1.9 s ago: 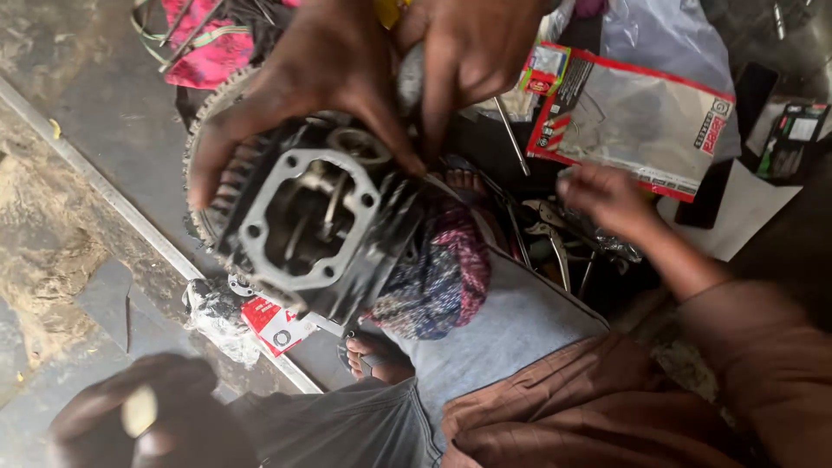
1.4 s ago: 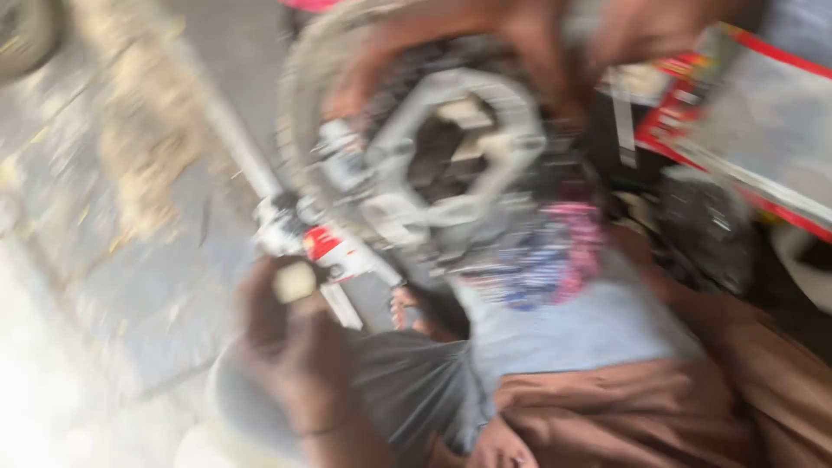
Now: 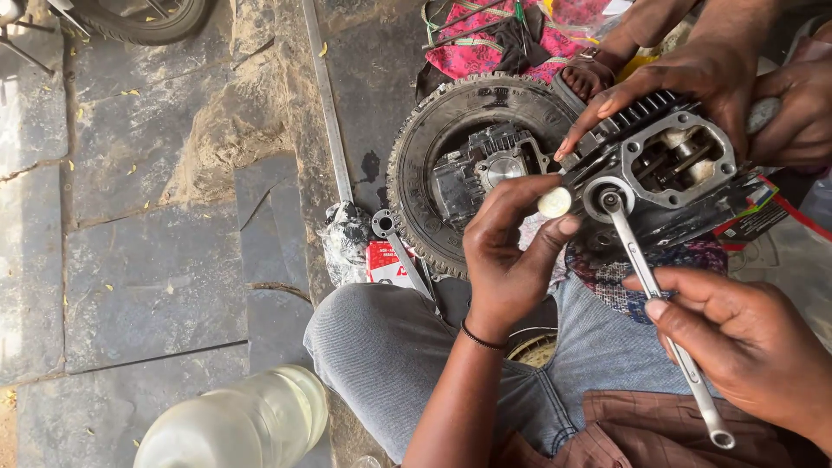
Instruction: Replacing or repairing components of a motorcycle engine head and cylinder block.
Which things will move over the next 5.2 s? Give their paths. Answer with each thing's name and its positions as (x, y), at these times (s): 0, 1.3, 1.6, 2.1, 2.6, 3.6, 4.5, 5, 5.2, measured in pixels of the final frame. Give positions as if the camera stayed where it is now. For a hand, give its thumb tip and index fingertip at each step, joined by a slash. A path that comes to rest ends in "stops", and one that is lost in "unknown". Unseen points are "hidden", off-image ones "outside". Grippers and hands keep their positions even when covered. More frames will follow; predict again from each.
silver combination spanner: (664, 319) (652, 329) (648, 330) (644, 329) (643, 329) (637, 333) (635, 331) (567, 320) (585, 316)
round brass-colored socket bit: (555, 203) (585, 193) (585, 195) (579, 195) (587, 194) (590, 200) stops
left hand: (575, 220)/(555, 188) (605, 212)/(591, 180) (606, 218)/(593, 183) (600, 219)/(588, 183) (613, 217)/(594, 184) (614, 215)/(595, 187) (628, 204)/(596, 172) stops
right hand: (660, 316)/(637, 288) (634, 306)/(605, 277) (633, 307)/(607, 275) (628, 305)/(608, 275) (629, 308)/(604, 272) (624, 307)/(598, 273) (616, 306)/(593, 281) (565, 303)/(551, 268) (571, 300)/(563, 266)

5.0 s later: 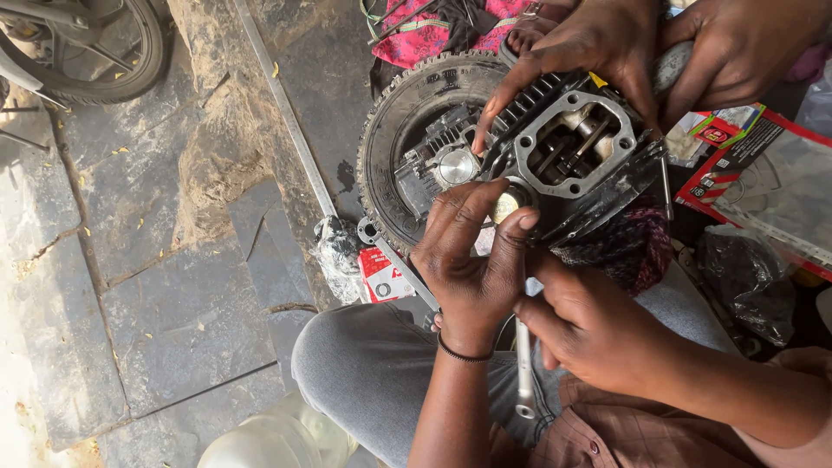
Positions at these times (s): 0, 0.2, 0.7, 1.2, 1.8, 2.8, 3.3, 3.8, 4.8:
silver combination spanner: (523, 325) (537, 320) (595, 302) (591, 320) (588, 324) (602, 314) (598, 316) (588, 315) (572, 313)
right hand: (516, 310)/(501, 272) (518, 308)/(509, 270) (579, 302)/(561, 259) (574, 320)/(546, 253) (570, 321)/(543, 255) (578, 305)/(552, 246) (570, 307)/(566, 272) (505, 307)/(503, 315) (559, 311)/(564, 316)

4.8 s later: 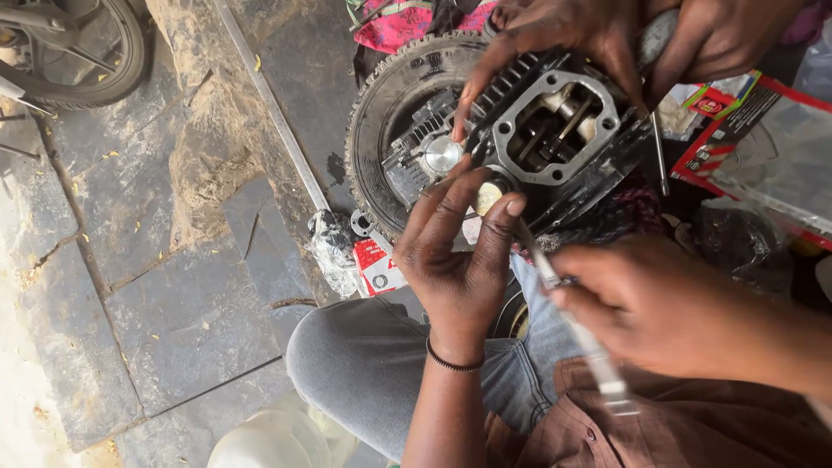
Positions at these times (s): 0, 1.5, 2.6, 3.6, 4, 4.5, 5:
silver combination spanner: (567, 304) (602, 217) (588, 278) (572, 295) (632, 235) (609, 256) (611, 252)
left hand: (518, 201)/(482, 169) (513, 195)/(478, 167) (508, 208)/(454, 209) (507, 207)/(463, 207) (483, 219)/(462, 211) (483, 221)/(456, 227) (500, 211)/(456, 226)
right hand: (553, 303)/(560, 307) (617, 229)/(595, 221) (568, 273)/(604, 312) (549, 303)/(539, 313) (611, 236)/(631, 262) (575, 269)/(587, 281) (604, 255)/(660, 293)

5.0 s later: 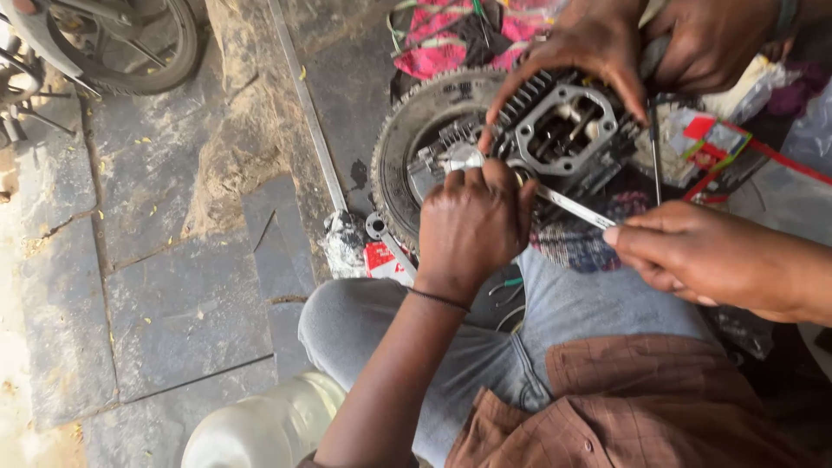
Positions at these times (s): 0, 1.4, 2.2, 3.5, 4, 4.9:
silver combination spanner: (621, 235) (566, 261) (579, 275) (696, 291) (676, 300) (642, 321)
round brass-colored socket bit: hidden (520, 165) (544, 176) (649, 205) (627, 222) (582, 254)
left hand: (533, 183)/(491, 195) (534, 168)/(497, 178) (535, 172)/(507, 184) (524, 185)/(517, 171) stops
right hand: (614, 238)/(661, 272) (551, 264)/(575, 309) (562, 271)/(557, 308) (705, 313)/(691, 336) (685, 319)/(676, 343) (655, 338)/(651, 362)

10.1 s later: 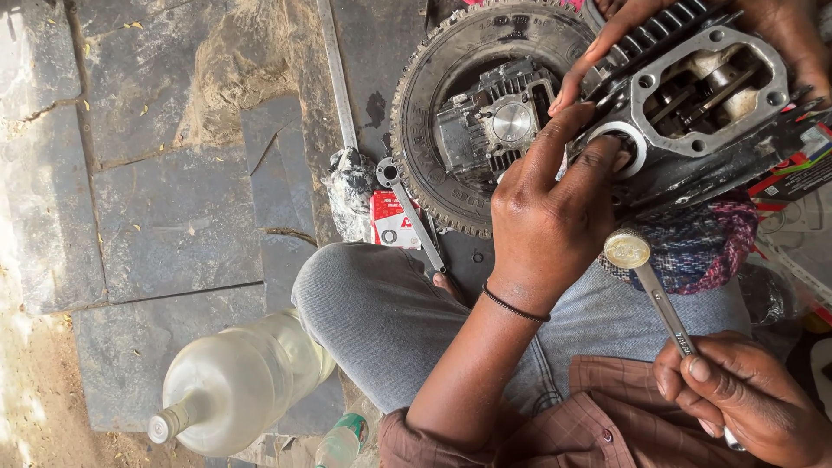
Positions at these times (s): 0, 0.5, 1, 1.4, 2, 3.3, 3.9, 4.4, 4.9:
silver combination spanner: (679, 337) (678, 333) (652, 270) (621, 271) (564, 259) (584, 281) (620, 289) (625, 291) (664, 283)
round brass-colored socket bit: (627, 250) (626, 246) (603, 159) (588, 158) (620, 147) (640, 178) (662, 181) (647, 178) (654, 171)
left hand: (600, 173)/(607, 148) (600, 170)/(607, 146) (615, 189)/(586, 120) (613, 173)/(597, 134) (613, 167)/(615, 116) (610, 196)/(633, 143) (635, 208)/(663, 152) (619, 196)/(638, 145) (617, 192)/(645, 139)
right hand: (694, 358)/(676, 382) (692, 354)/(674, 378) (671, 298)/(640, 326) (631, 297)/(603, 321) (561, 278)/(525, 298) (613, 273)/(590, 341) (634, 262)/(634, 344) (645, 273)/(639, 340) (646, 270)/(667, 337)

